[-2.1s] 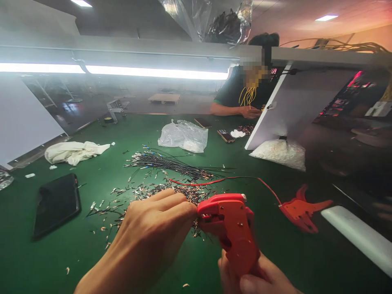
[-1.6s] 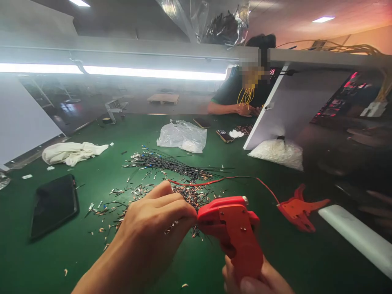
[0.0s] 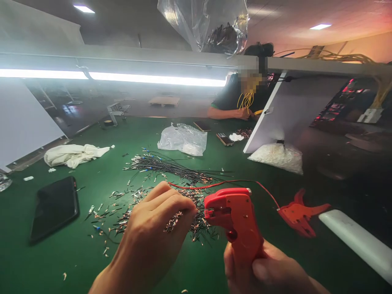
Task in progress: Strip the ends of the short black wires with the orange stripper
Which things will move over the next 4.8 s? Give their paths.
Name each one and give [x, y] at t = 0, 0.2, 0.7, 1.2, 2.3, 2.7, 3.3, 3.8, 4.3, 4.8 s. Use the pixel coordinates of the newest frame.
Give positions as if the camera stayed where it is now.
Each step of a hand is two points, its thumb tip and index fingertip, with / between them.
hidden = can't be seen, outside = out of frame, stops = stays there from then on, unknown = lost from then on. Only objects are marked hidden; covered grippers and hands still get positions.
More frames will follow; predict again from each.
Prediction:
orange wire stripper: [240, 226] [241, 227] [241, 226] [241, 228] [243, 223] [230, 210] [221, 221] stops
short black wire with blue tip: [113, 241] [116, 245] [115, 245] [110, 249] [116, 238] [116, 232] [126, 232] [128, 232] [131, 243] [133, 245]
left hand: [192, 204]/[195, 219] [195, 207]/[200, 222] [194, 206]/[197, 223] [194, 210]/[200, 226] [187, 207]/[196, 211] [184, 199]/[191, 201] [197, 214]/[198, 226] [205, 235]/[213, 246] [204, 260]/[212, 281] unknown
right hand: [254, 271]/[229, 271] [259, 280]/[232, 284] [258, 275]/[227, 280] [252, 279]/[234, 290] [252, 262]/[230, 267] [233, 222]/[238, 223] [223, 229]/[227, 214] [229, 238]/[224, 248] [220, 251]/[225, 264] [223, 244]/[226, 257]

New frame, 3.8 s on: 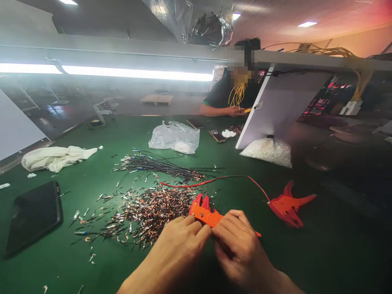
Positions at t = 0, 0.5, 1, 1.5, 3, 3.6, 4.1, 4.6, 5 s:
short black wire with blue tip: [113, 237] [117, 249] [119, 250] [113, 247] hidden hidden hidden hidden [112, 252]
left hand: [196, 234]/[204, 244] [195, 259]/[203, 280] unknown
right hand: [219, 235]/[215, 246] [211, 249]/[216, 262] [214, 242]/[216, 255] [219, 218]/[214, 225] outside/[56, 199] outside/[52, 204] outside/[55, 202] [59, 207]/[71, 195] [178, 212]/[178, 222]

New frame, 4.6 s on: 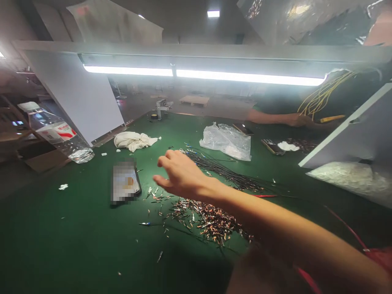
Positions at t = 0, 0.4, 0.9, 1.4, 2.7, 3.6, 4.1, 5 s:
orange wire stripper: [306, 278] [306, 278] [306, 278] [306, 278] [297, 240] [303, 247] [297, 247] [300, 249]
short black wire with blue tip: hidden [185, 230] [190, 229] [274, 229] [198, 200] [203, 230] [230, 273] [251, 291]
right hand: [154, 179]/[158, 172] [258, 217]/[255, 228] [283, 260]/[289, 282] [292, 242]/[297, 260] [316, 268]/[301, 250] outside/[283, 268] outside/[277, 270] outside/[284, 287]

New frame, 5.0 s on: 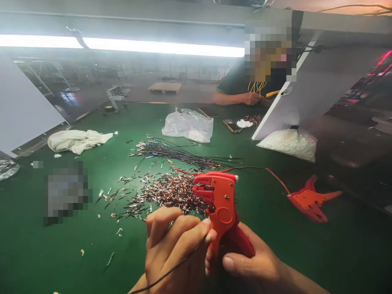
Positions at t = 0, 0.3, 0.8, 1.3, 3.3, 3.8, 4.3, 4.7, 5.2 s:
orange wire stripper: [224, 216] [225, 218] [225, 218] [237, 200] hidden [227, 229] [230, 228] [230, 219] [238, 209]
short black wire with blue tip: [168, 273] [170, 272] [171, 272] [190, 212] [125, 215] [126, 212] [132, 203] [140, 188] [136, 184]
left hand: [200, 225]/[208, 232] [202, 229]/[211, 233] [201, 228]/[209, 232] [213, 221]/[214, 239] [185, 184]/[179, 204] [187, 187]/[179, 208] [184, 187]/[180, 218] [186, 190]/[183, 214] [178, 190]/[180, 208]
right hand: [226, 267]/[213, 252] [220, 259]/[214, 256] [221, 242]/[217, 257] [235, 228]/[225, 217] unknown

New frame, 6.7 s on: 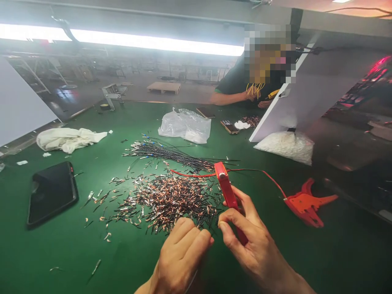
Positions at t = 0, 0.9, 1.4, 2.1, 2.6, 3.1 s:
orange wire stripper: [229, 198] [220, 201] [229, 196] [229, 212] [228, 226] [229, 233]
short black wire with blue tip: [192, 280] [161, 248] [175, 204] [118, 211] hidden hidden
left hand: [200, 238]/[210, 252] [206, 234]/[212, 245] [205, 209]/[203, 223] [157, 202]/[161, 212] [177, 235]/[186, 256] [183, 239]/[183, 275]
right hand: [224, 223]/[219, 232] [217, 232]/[206, 233] [224, 227]/[216, 223] unknown

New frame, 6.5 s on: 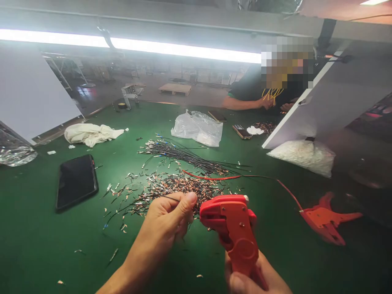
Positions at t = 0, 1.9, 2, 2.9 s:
short black wire with blue tip: [144, 202] [126, 191] [127, 195] [97, 229]
left hand: [200, 192]/[185, 223] [180, 190]/[174, 222] [183, 192]/[176, 222] [131, 198]/[130, 212]

